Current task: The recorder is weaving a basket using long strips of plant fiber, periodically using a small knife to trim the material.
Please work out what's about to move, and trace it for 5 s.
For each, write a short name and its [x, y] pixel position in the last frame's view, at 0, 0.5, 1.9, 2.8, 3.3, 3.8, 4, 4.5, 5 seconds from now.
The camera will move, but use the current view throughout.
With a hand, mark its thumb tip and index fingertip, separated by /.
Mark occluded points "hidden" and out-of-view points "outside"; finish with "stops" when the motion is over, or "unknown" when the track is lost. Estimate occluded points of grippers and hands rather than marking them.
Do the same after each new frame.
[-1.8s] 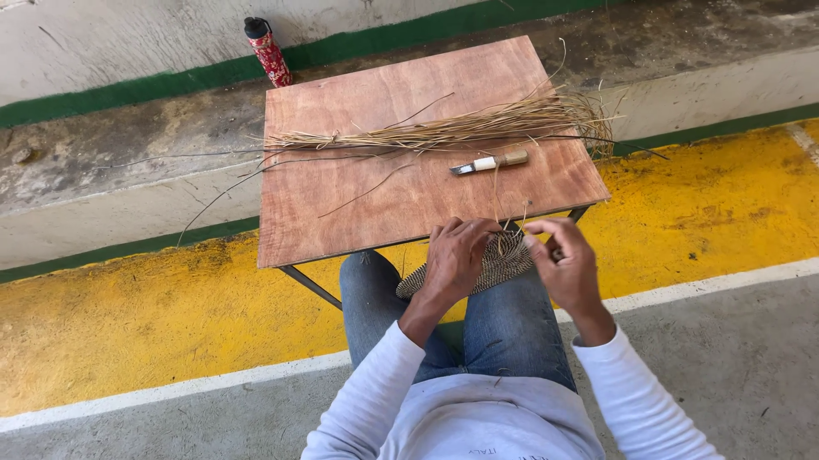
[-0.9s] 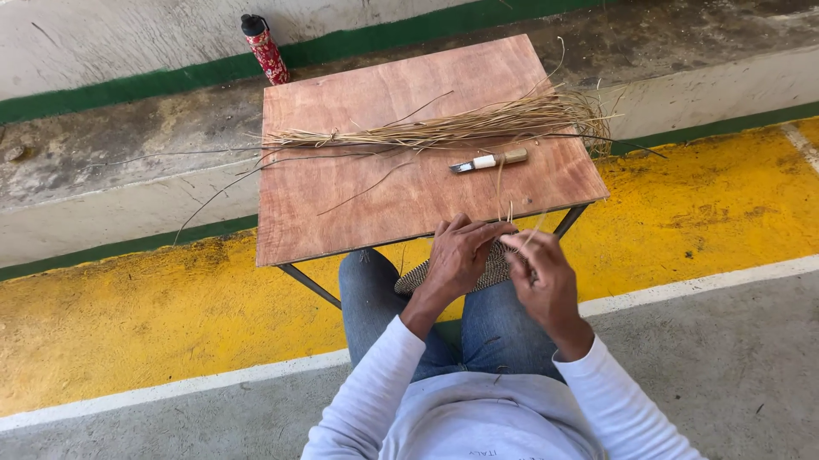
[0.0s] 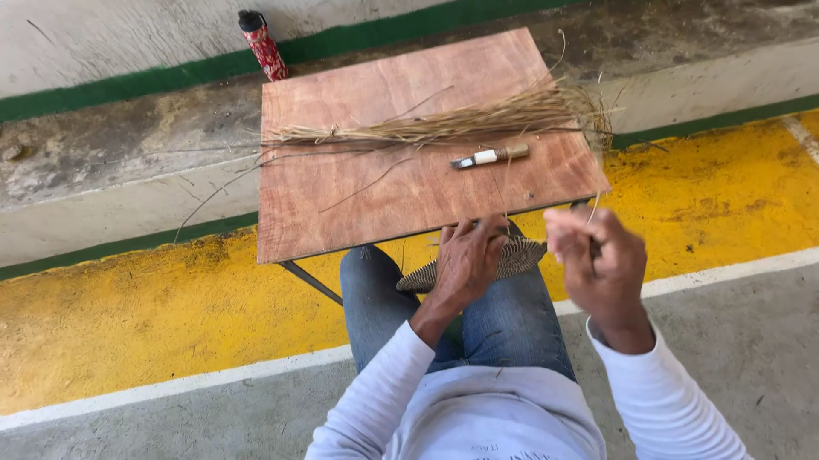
thin fiber weaving strip: [595, 204] [585, 181] [530, 163] [570, 231] [595, 234] [593, 232] [557, 230] [575, 221] [585, 211]
left hand: [503, 240]/[505, 224] [495, 242]/[504, 232] [498, 240]/[513, 224] [508, 249]/[522, 222] [508, 252]/[511, 241] [510, 248]/[501, 244] [506, 245]/[496, 242] [505, 245]/[500, 230] [510, 250]/[514, 241]
right hand: [560, 224]/[557, 215] [516, 248]/[517, 238] [541, 250]/[544, 230] [523, 212]/[520, 205] [532, 227]/[529, 222] [526, 238]/[522, 235] [560, 223]/[562, 215] [524, 254]/[523, 245] [540, 222]/[545, 223]

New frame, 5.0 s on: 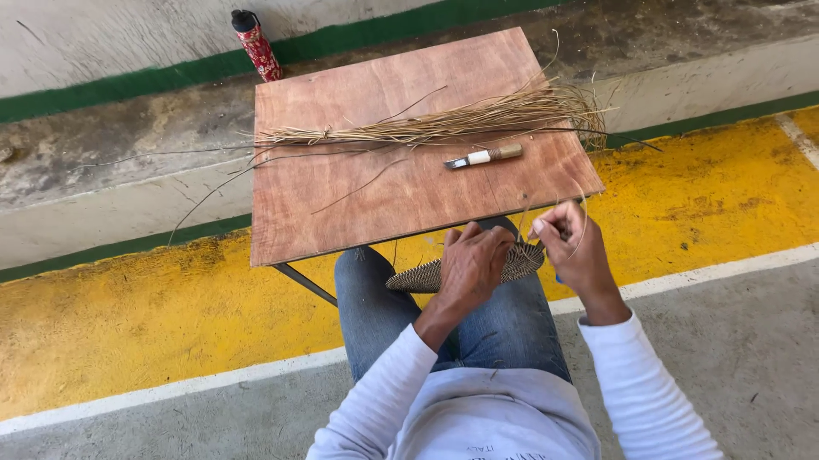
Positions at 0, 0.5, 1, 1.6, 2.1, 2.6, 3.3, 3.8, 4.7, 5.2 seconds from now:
thin fiber weaving strip: [582, 211] [559, 211] [560, 204] [536, 198] [562, 204] [521, 170] [528, 275] [562, 224] [556, 206] [560, 220]
blue-handled awl: [559, 273] hidden hidden [589, 266] hidden hidden [679, 274] [563, 278] [561, 270] [560, 266]
left hand: [507, 249]/[511, 241] [502, 245]/[522, 229] [500, 251]/[521, 233] [505, 240]/[505, 233] [511, 243]/[510, 240] [497, 244]/[519, 224] [498, 247]/[519, 228] [505, 249]/[517, 229] [512, 240]/[510, 238] [512, 248]/[523, 235]
right hand: [538, 222]/[543, 223] [523, 255]/[524, 241] [524, 261]/[520, 248] [610, 216]/[590, 200] [527, 222]/[528, 218] [524, 229]/[527, 215] [662, 216]/[644, 223] [527, 226]/[524, 224] [540, 233]/[540, 224] [528, 221]/[528, 223]

